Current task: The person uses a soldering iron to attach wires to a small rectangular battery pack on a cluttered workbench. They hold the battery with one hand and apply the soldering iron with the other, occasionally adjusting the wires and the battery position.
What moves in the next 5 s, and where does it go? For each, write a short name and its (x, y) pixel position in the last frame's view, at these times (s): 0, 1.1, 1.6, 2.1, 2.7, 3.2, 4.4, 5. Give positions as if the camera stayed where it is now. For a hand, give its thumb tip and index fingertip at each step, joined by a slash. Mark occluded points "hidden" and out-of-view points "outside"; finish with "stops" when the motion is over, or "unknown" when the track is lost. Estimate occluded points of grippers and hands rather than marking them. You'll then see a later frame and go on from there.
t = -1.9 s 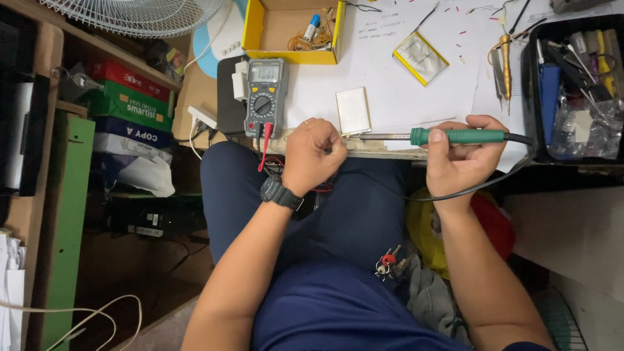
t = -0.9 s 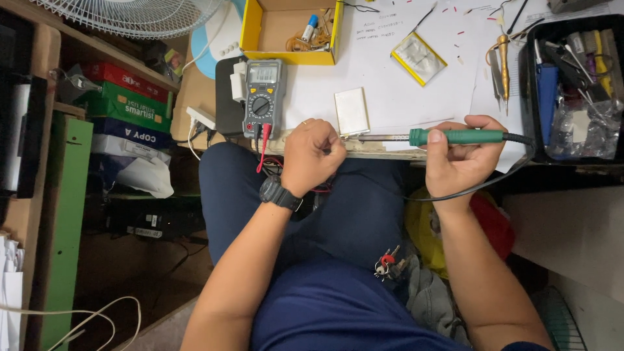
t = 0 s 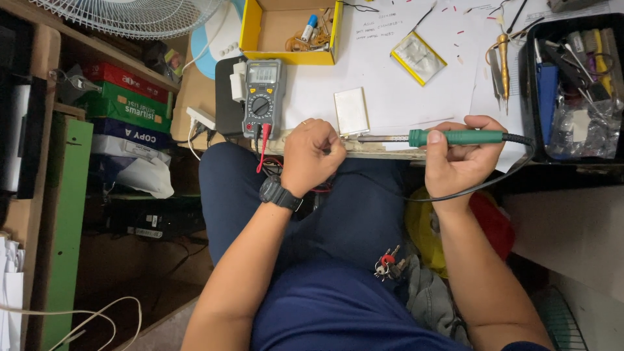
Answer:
green-handled soldering iron: (431, 137) (444, 138) (442, 138) (441, 139) (440, 139) (441, 138) (445, 126) (405, 106)
left hand: (337, 141)/(332, 148) (334, 143)/(328, 150) (334, 142)/(328, 150) (335, 142)/(328, 150) (333, 142)/(328, 150) (333, 143)/(329, 150) (326, 130)/(330, 132) (328, 126)/(332, 128)
right hand: (437, 131)/(471, 122) (454, 132)/(480, 127) (453, 133)/(481, 126) (452, 134)/(479, 126) (451, 132)/(478, 126) (451, 133)/(478, 127) (456, 129)/(479, 130) (383, 133)/(382, 118)

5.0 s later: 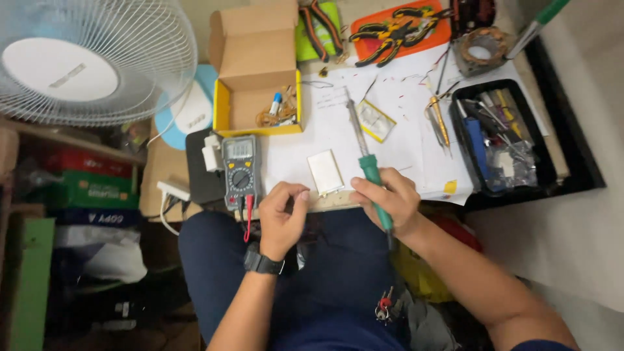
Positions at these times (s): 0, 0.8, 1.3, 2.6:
green-handled soldering iron: (370, 168) (360, 139) (350, 136) (348, 142)
left hand: (305, 191)/(309, 192) (295, 198)/(297, 189) (193, 224)/(199, 226) (217, 218)/(209, 206)
right hand: (356, 192)/(353, 181) (352, 161)/(341, 155) (341, 161)/(335, 155) (345, 162)/(332, 160)

